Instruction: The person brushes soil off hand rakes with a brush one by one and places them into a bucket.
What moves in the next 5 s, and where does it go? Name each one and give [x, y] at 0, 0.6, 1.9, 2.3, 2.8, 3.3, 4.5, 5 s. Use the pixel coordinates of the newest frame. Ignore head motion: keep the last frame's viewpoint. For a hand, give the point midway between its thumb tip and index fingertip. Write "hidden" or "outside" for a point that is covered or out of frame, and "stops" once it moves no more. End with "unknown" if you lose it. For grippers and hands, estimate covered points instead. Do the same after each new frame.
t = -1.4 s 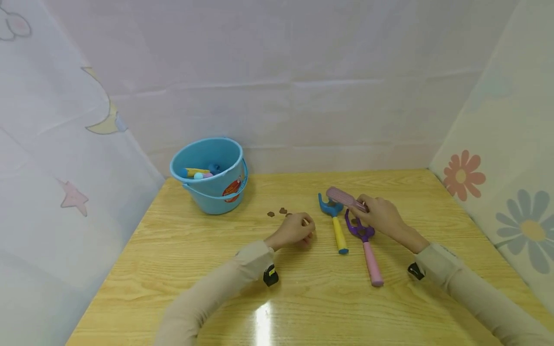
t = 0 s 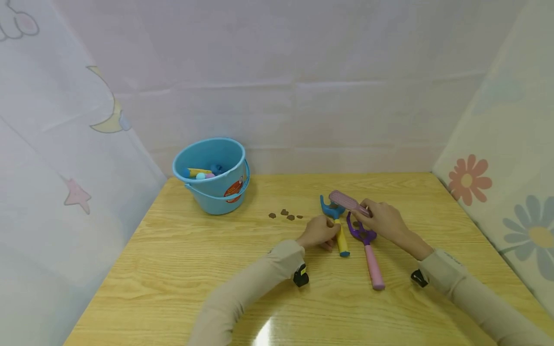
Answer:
pink brush: [351, 204] [351, 203] [346, 204] [343, 207] [332, 208] [325, 209] [321, 210] [325, 208]
blue hand rake with yellow handle: [338, 225] [338, 225] [319, 223] [313, 223] [303, 223] [293, 224] [290, 225] [289, 227]
left hand: [343, 233] [344, 235] [327, 229] [321, 231] [311, 232] [301, 233] [299, 234] [296, 236]
right hand: [365, 214] [363, 213] [359, 214] [356, 215] [345, 215] [340, 218] [333, 220] [338, 217]

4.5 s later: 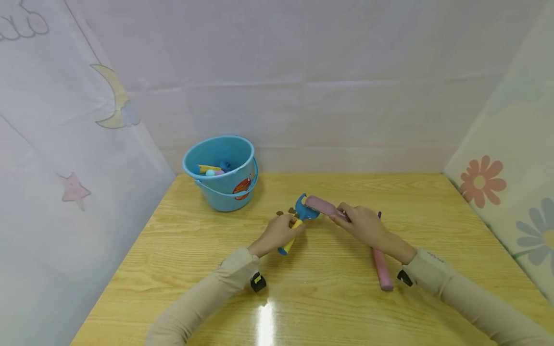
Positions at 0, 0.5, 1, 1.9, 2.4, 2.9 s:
blue hand rake with yellow handle: [298, 223] [296, 225] [296, 225] [282, 215] [276, 205] [264, 196]
left hand: [307, 232] [304, 234] [304, 233] [290, 223] [280, 212] [268, 204]

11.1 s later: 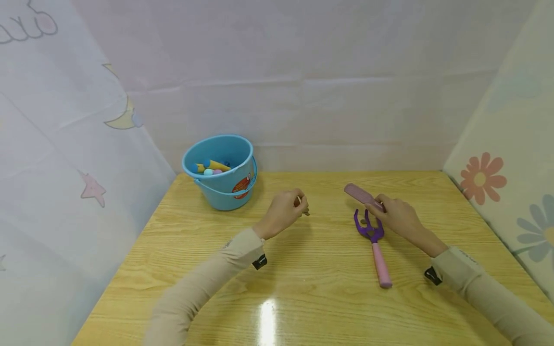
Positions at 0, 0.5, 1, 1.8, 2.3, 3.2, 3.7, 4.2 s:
purple hand rake with pink handle: [376, 248] [376, 248] [376, 248] [376, 248] [376, 248] [375, 247] [367, 242] [363, 239]
left hand: [312, 201] [333, 219] [347, 234] [374, 250] [380, 257] [381, 255] [375, 249] [368, 249]

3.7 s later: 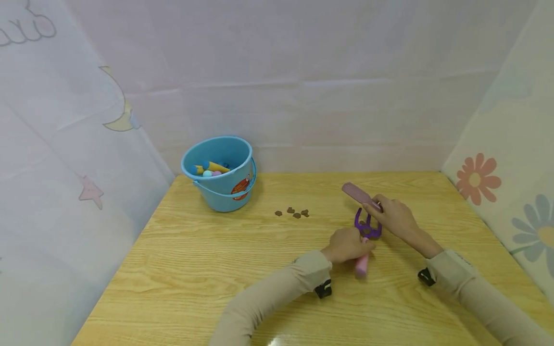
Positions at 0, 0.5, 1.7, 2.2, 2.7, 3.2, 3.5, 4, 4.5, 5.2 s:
pink brush: [363, 198] [360, 198] [348, 201] [338, 208] stops
purple hand rake with pink handle: [365, 242] [361, 240] [333, 228] [317, 219] [311, 218] [312, 219] [310, 218] [306, 218] [302, 209] [281, 188]
left hand: [373, 250] [367, 249] [341, 235] [325, 225] [319, 224] [319, 225] [317, 224] [312, 224] [307, 214] [287, 194]
right hand: [376, 207] [373, 207] [362, 210] [354, 219] stops

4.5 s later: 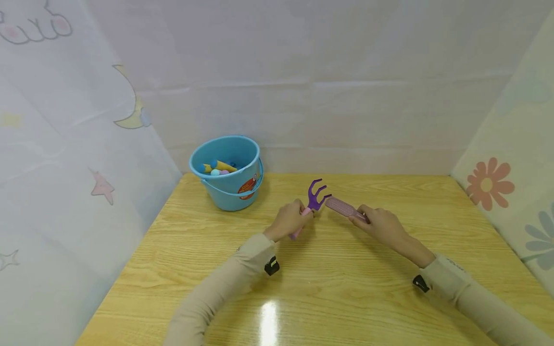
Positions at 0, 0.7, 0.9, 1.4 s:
purple hand rake with pink handle: [309, 210] [288, 188] [283, 181] [269, 167]
left hand: [314, 215] [295, 195] [290, 186] [277, 177]

